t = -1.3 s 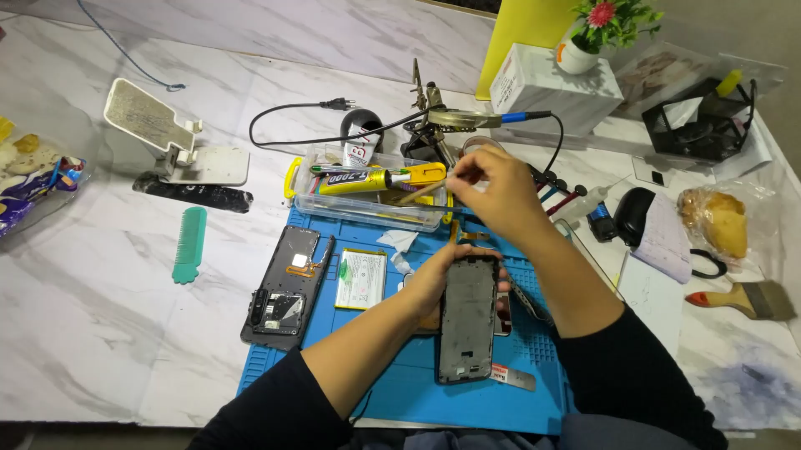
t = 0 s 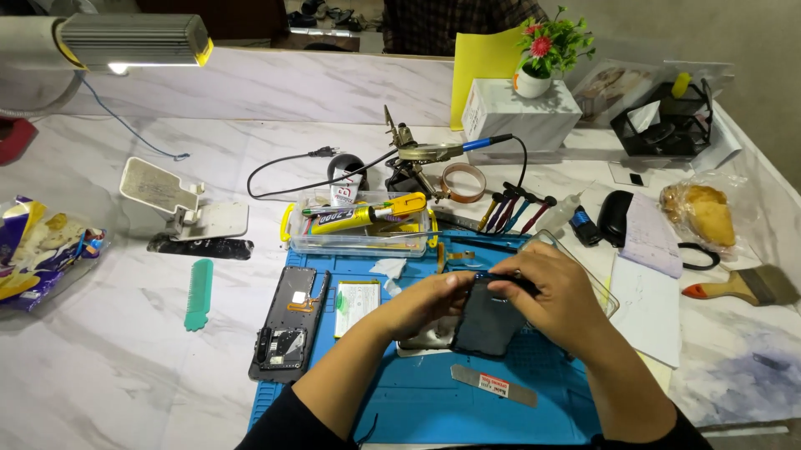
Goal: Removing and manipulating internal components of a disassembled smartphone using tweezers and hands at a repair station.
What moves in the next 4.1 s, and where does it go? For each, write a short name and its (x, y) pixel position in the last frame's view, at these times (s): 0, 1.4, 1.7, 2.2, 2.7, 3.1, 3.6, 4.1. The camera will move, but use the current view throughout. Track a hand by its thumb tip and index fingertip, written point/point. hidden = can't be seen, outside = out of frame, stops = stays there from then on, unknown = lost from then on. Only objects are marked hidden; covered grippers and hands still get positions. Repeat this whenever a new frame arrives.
black smartphone chassis: (489, 318) (435, 282) (438, 284) stops
thin brass-handled scraping tool: (511, 275) (434, 291) (436, 293) (439, 295) stops
left hand: (457, 275)/(498, 276) (401, 229)/(455, 249) (404, 230)/(456, 250) (404, 232)/(456, 254) (409, 234)/(457, 254) stops
right hand: (491, 280)/(489, 270) (447, 281)/(439, 290) (446, 283)/(441, 296) (447, 286)/(450, 298) (447, 292)/(450, 303) (449, 290)/(456, 302) (450, 294)/(461, 311) (449, 293)/(458, 305)

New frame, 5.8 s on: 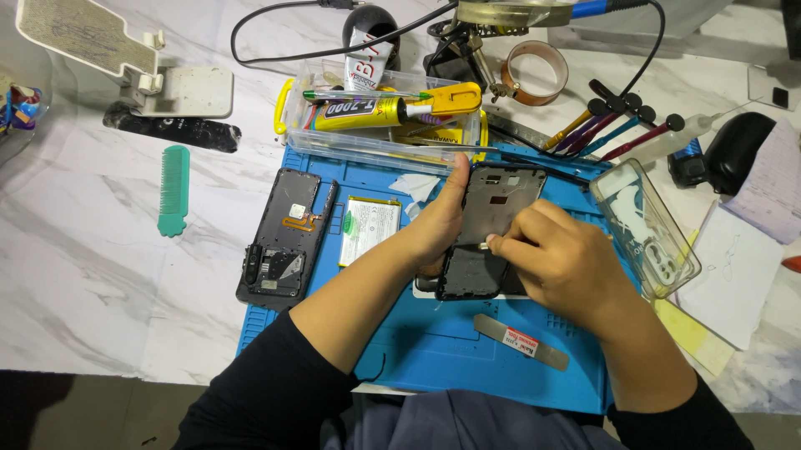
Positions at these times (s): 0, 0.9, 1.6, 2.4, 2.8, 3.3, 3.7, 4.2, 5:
thin brass-handled scraping tool: (486, 246) (494, 249) (487, 251) (499, 252) (498, 252) (486, 258) (485, 252) (501, 252) (486, 263)
left hand: (465, 145)/(528, 194) (467, 163)/(527, 196) (466, 151)/(532, 198) (468, 165)/(533, 210) (471, 163)/(532, 207) (468, 158)/(527, 211) (467, 157)/(524, 202) (471, 167)/(545, 212) (472, 161)/(535, 209)

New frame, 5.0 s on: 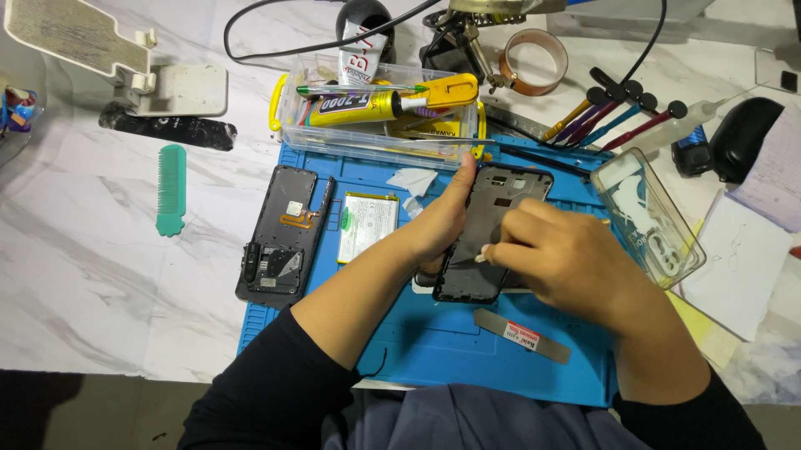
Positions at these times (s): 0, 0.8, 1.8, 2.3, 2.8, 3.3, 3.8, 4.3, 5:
black smartphone chassis: (487, 233) (502, 249) (548, 232) (477, 205) (477, 198) (472, 200) (471, 200) (468, 208) (472, 211)
thin brass-handled scraping tool: (483, 257) (600, 207) (660, 181) (559, 204) (514, 233) (514, 233) (515, 228) (518, 235) (516, 236)
left hand: (468, 155)/(533, 202) (431, 130)/(530, 139) (547, 276)/(544, 159) (411, 175)/(513, 131) (392, 186)/(507, 132) (394, 204)/(505, 154) (393, 208)/(508, 154) (396, 228)/(509, 167) (403, 230)/(511, 172)
right hand: (494, 242)/(502, 260) (586, 224)/(565, 220) (683, 162)/(657, 130) (560, 235)/(568, 182) (514, 250)/(513, 228) (514, 252)/(505, 238) (519, 247)/(509, 239) stops

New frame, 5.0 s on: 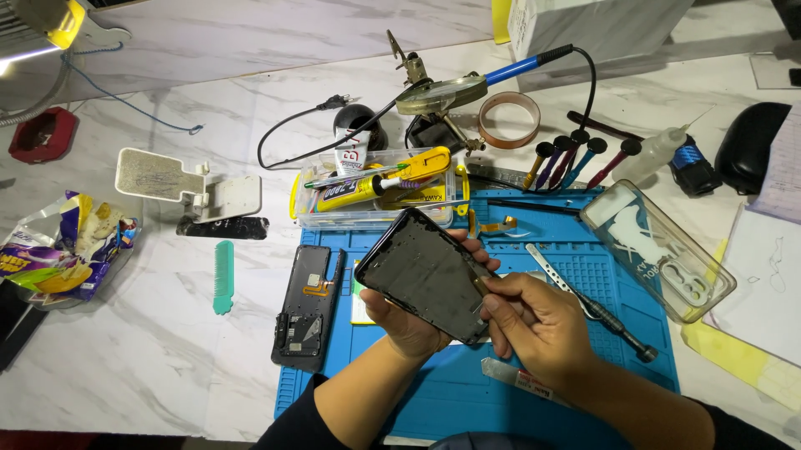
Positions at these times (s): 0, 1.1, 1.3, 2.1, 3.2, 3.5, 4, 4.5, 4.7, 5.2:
thin brass-handled scraping tool: (482, 289) (481, 286) (480, 287) (485, 289) (490, 290) (488, 289) (508, 287) (489, 278) stops
left hand: (365, 299)/(460, 236) (384, 310)/(462, 243) (380, 318)/(460, 247) (378, 306)/(460, 242) (386, 317)/(470, 251) (391, 313)/(467, 250) (390, 291)/(469, 243) (380, 285)/(459, 232) (388, 297)/(460, 237) (394, 297)/(466, 242)
right hand: (487, 304)/(479, 294) (485, 300)/(477, 292) (484, 300)/(476, 285) (490, 302)/(481, 292) (492, 297)/(489, 292) (490, 301)/(490, 287) (512, 300)/(518, 291) (491, 290)/(488, 277) stops

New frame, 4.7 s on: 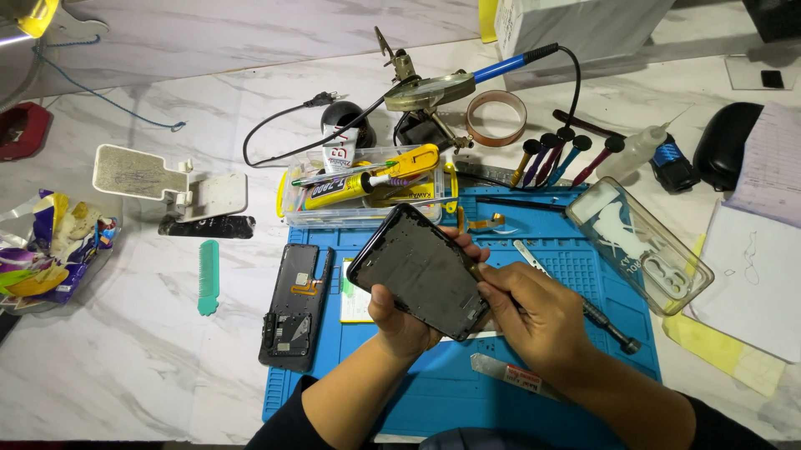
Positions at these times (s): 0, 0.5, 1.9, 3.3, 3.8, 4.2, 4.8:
left hand: (379, 294)/(451, 234) (385, 295)/(456, 238) (381, 288)/(461, 241) (382, 291)/(464, 243) (366, 281)/(452, 235) (382, 292)/(461, 241) (383, 289)/(463, 244)

